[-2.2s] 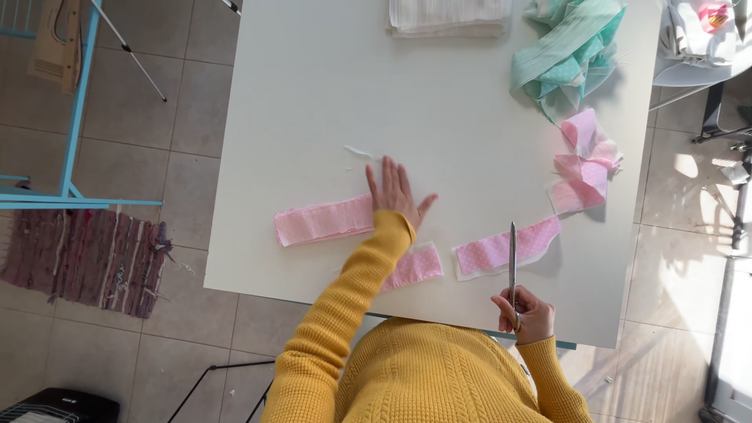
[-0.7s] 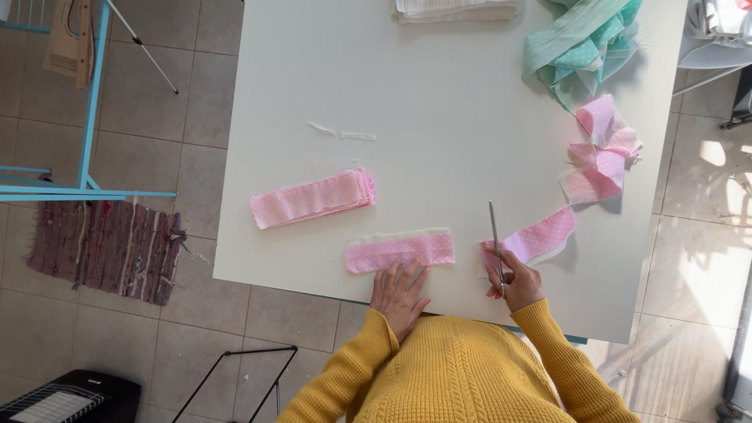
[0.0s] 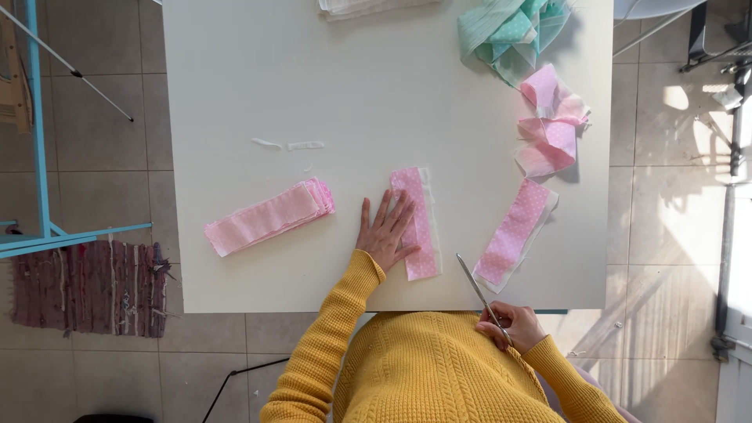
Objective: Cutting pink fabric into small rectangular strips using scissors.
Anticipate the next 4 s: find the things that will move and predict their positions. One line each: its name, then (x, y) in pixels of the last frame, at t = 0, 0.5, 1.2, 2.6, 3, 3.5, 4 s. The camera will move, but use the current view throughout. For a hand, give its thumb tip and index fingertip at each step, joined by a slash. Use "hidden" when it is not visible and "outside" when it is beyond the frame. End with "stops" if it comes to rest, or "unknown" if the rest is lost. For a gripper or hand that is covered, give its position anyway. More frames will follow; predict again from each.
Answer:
metal scissors: (484, 301) (468, 292) (468, 292) (457, 269) (453, 260) (447, 247) (443, 238)
left hand: (420, 249)/(413, 203) (426, 238)/(408, 192) (427, 239)/(404, 191) stops
right hand: (477, 323)/(484, 324) (461, 315)/(465, 316) (458, 314)/(467, 318) (444, 288)/(454, 293) (440, 282)/(452, 286) (434, 269)/(443, 275) (430, 259)/(439, 265)

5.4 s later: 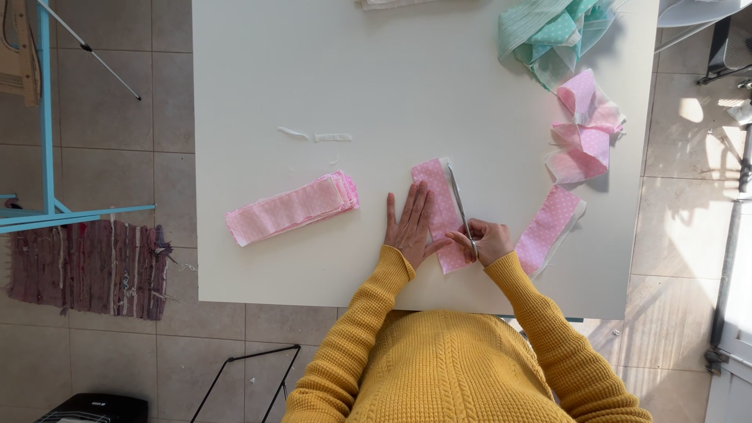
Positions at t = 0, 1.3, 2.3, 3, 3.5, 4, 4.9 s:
metal scissors: (462, 213) (513, 259) (535, 254) (536, 250) (501, 216) (483, 188) (480, 185)
pink dotted fabric strip with narrow white edge: (443, 216) (432, 230) (434, 227) (434, 227) (434, 227) (442, 246) (292, 206)
long thin white fabric trimming: hidden (486, 199) (342, 143) (330, 103) stops
left hand: (451, 241)/(426, 190) (473, 254)/(480, 213) (340, 143)/(328, 135) (282, 119)/(287, 159) (397, 164)/(391, 144) (416, 217)/(409, 209) (232, 229)/(202, 223)
right hand: (449, 233)/(459, 242) (509, 282)/(509, 288) (527, 270)/(519, 274) (527, 264)/(520, 270) (495, 253)/(507, 223) (448, 240)/(460, 195) (437, 190)/(455, 167)

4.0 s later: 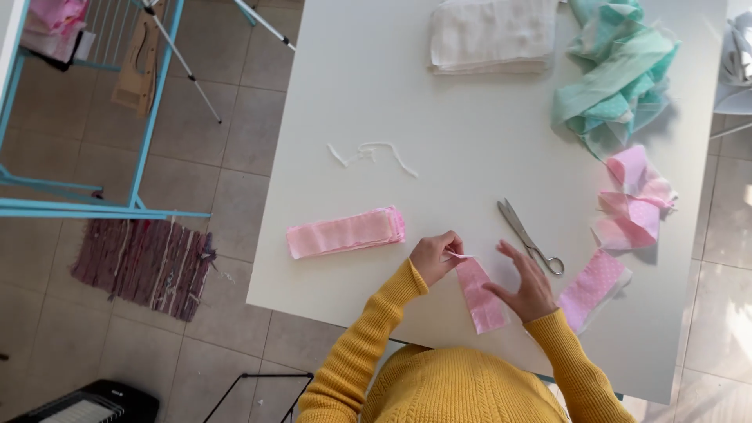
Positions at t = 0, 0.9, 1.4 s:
pink dotted fabric strip with narrow white edge: (479, 291) (346, 231) (346, 231)
left hand: (458, 258)/(453, 249) (292, 244)/(269, 235) (469, 298)/(471, 293)
right hand: (488, 284)/(504, 243) (481, 236)/(502, 217) (516, 248)/(530, 240)

